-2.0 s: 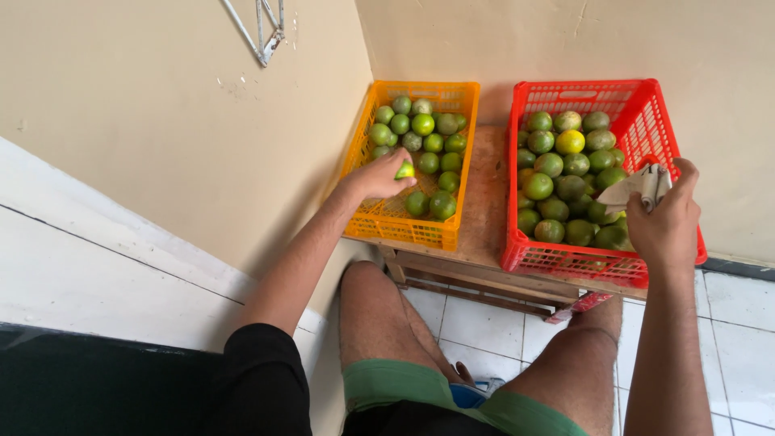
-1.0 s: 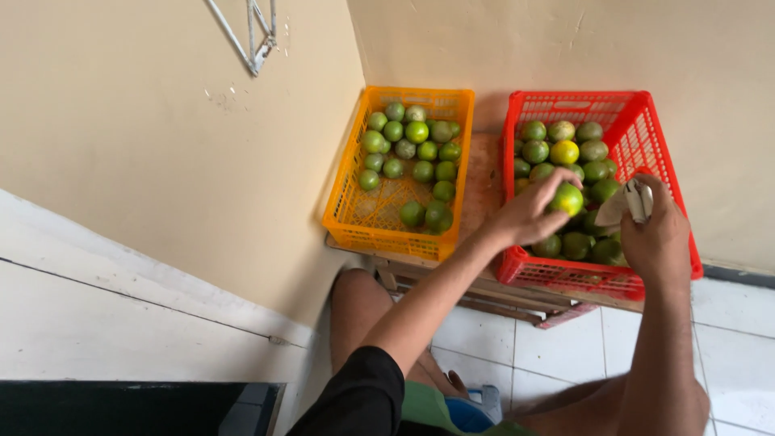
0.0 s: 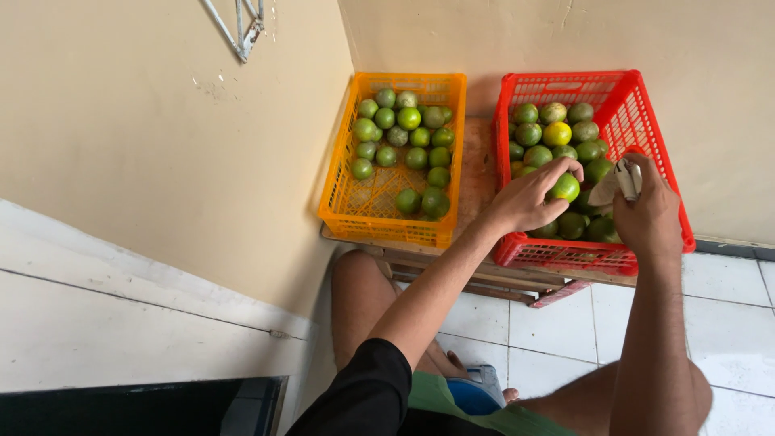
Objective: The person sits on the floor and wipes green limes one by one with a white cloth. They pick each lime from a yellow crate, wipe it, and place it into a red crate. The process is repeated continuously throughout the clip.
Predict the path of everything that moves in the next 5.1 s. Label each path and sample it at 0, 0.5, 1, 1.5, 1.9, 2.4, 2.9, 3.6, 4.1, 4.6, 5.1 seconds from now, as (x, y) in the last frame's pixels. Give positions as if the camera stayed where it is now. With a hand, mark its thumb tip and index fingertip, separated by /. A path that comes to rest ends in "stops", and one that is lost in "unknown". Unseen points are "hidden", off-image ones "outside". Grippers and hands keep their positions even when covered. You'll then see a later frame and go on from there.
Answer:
white cloth: (618, 182) (611, 171) (587, 165) (599, 161) (598, 162) (602, 166) (591, 166) (598, 164) (604, 163) (604, 161) (612, 162)
yellow-green lime: (563, 188) (561, 175) (556, 168) (567, 166) (571, 169) (572, 171) (564, 173) (567, 167) (571, 166) (571, 165) (579, 165)
left hand: (561, 204)/(577, 183) (562, 191)/(571, 165) (564, 188)/(564, 149) (572, 177)/(574, 144) (574, 180)/(576, 148) (576, 183)/(579, 151) (567, 180)/(571, 154) (575, 182)/(575, 148) (578, 181)/(577, 148) (579, 178)/(574, 150) (586, 178)/(584, 149)
right hand: (627, 198)/(626, 158) (612, 184)/(621, 148) (571, 176)/(575, 142) (585, 169)/(591, 139) (577, 172)/(586, 143) (589, 168)/(592, 144) (564, 182)/(568, 156) (579, 171)/(586, 141) (596, 160)/(596, 135) (594, 160)/(595, 136) (594, 163)/(607, 136)

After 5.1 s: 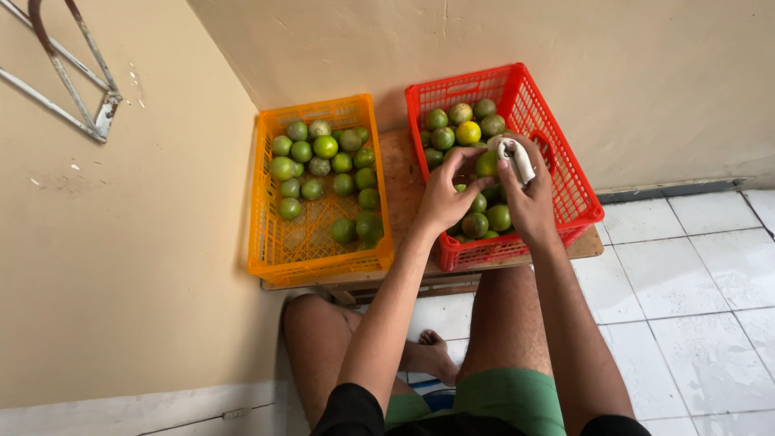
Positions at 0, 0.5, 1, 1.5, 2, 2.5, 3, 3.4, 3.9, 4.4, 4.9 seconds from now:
white cloth: (513, 159) (511, 160) (515, 158) (511, 164) (505, 162) (508, 164) (507, 167) (500, 168) (497, 172) (515, 159) (507, 164)
left hand: (497, 177)/(489, 149) (487, 174)/(478, 155) (492, 175)/(484, 140) (490, 187)/(486, 145) (487, 182)/(482, 147) (493, 185)/(484, 152) (487, 186)/(489, 147) (479, 188)/(484, 151) (476, 187)/(484, 146) (485, 180)/(484, 155) (493, 176)/(482, 159)
right hand: (498, 162)/(503, 135) (492, 168)/(499, 139) (504, 162)/(504, 137) (492, 168)/(499, 144) (494, 168)/(489, 139) (490, 171)/(490, 144) (491, 170)/(493, 143) (486, 174)/(487, 147) (481, 178)/(485, 148) (498, 167)/(499, 137) (486, 177)/(494, 142)

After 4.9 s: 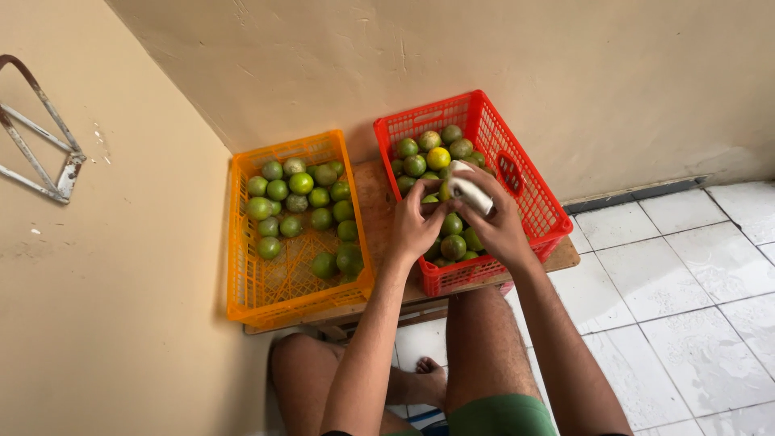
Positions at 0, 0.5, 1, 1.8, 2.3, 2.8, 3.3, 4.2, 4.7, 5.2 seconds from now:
white cloth: (469, 190) (477, 188) (460, 195) (478, 192) (466, 194) (472, 188) (473, 192) (499, 189) (474, 194) (503, 184)
right hand: (451, 204)/(454, 171) (451, 204)/(463, 164) (446, 212)/(444, 188) (452, 205)/(464, 168) (449, 205)/(450, 174) (457, 194)/(456, 172) (458, 194)/(456, 172) (499, 188)/(505, 172) (456, 194)/(455, 183) (498, 181)/(510, 164)

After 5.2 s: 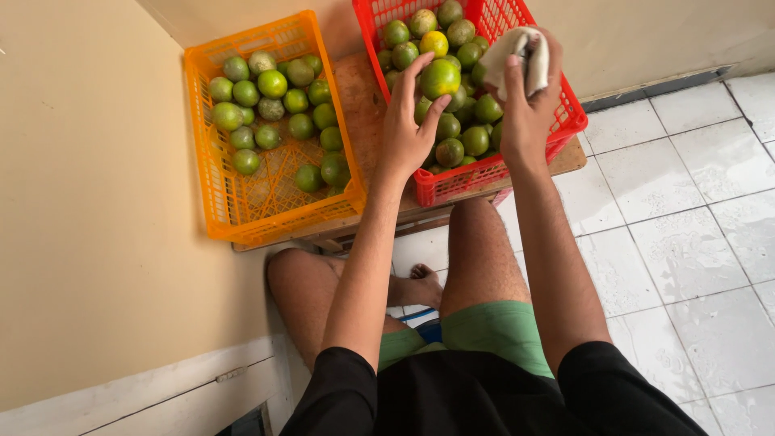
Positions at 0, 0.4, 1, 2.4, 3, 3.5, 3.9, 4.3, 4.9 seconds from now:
white cloth: (516, 62) (484, 71) (468, 74) (463, 74) (471, 84) (464, 78) (488, 69) (487, 89) (497, 77)
yellow-green lime: (440, 80) (451, 92) (439, 83) (432, 85) (444, 93) (440, 89) (452, 86) (451, 78) (431, 88)
left hand: (447, 93)/(432, 55) (461, 110)/(437, 80) (450, 99)/(434, 85) (444, 98)/(427, 65) (456, 110)/(435, 68) (448, 104)/(434, 66) (460, 102)/(456, 58) (456, 100)/(435, 71) (409, 101)/(439, 82)
right hand: (510, 57)/(527, 33) (468, 82)/(476, 45) (454, 89)/(455, 53) (459, 86)/(451, 49) (471, 93)/(452, 58) (461, 99)/(453, 53) (482, 74)/(480, 39) (474, 110)/(468, 87) (482, 89)/(483, 64)

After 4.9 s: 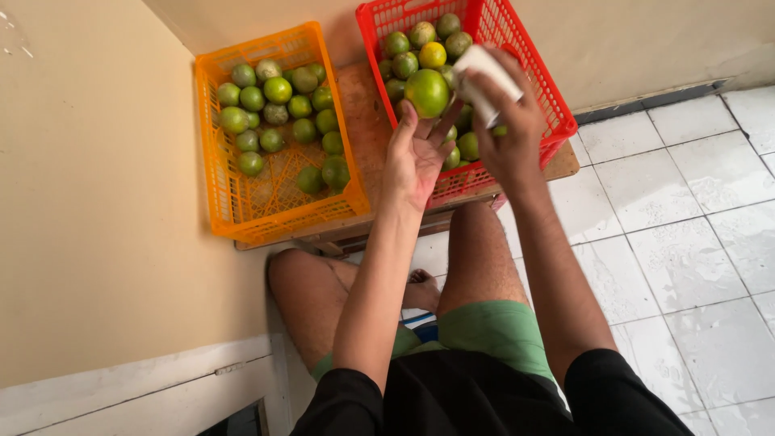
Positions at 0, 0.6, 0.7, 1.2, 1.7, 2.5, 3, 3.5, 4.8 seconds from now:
white cloth: (487, 82) (513, 73) (513, 72) (515, 71) (500, 89) (496, 91) (499, 98) (496, 99) (491, 98)
yellow-green lime: (426, 93) (421, 140) (422, 142) (424, 151) stops
green lime: (309, 180) (309, 180) (309, 180) (309, 180) (309, 180) (309, 184) (294, 171) (292, 182) (285, 173)
left hand: (405, 104)/(435, 88) (425, 147)/(415, 136) (409, 139)/(416, 140) (424, 146)/(426, 146) (447, 165)/(438, 151) (313, 184)/(301, 176) (306, 172)/(301, 156) (293, 162)/(296, 166) (311, 182)/(278, 160)
right hand: (474, 93)/(473, 70) (515, 88)/(499, 59) (514, 91)/(499, 60) (518, 90)/(502, 58) (509, 101)/(492, 77) (485, 97)/(489, 85) (490, 96)/(506, 97) (482, 103)/(501, 97) (484, 108)/(494, 93)

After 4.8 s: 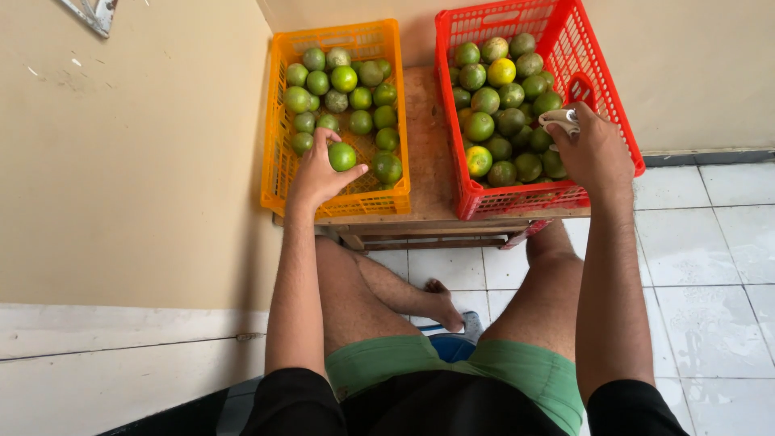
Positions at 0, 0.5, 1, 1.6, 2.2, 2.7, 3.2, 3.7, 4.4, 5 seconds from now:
white cloth: (558, 121) (559, 121) (558, 119) (565, 113) (564, 115) (563, 115) (552, 91) (538, 104) (535, 106) (537, 111)
green lime: (340, 156) (349, 153) (340, 153) (340, 150) (337, 150) (337, 150) (335, 137) (510, 91) (501, 90) (487, 101)
left hand: (363, 171)/(335, 143) (366, 153)/(348, 147) (357, 152)/(342, 144) (349, 153)/(342, 141) (342, 154)/(339, 138) (343, 158)/(339, 136) (341, 146)/(336, 125) (516, 94)/(508, 71) (504, 97)/(494, 73) (509, 98)/(488, 82)
right hand: (549, 130)/(561, 117) (551, 129)/(562, 116) (551, 128)/(563, 116) (561, 114)/(567, 102) (561, 114)/(569, 105) (558, 115)/(567, 105) (564, 86)/(577, 66) (516, 123)/(560, 74) (558, 101)/(548, 74) (562, 97)/(574, 87)

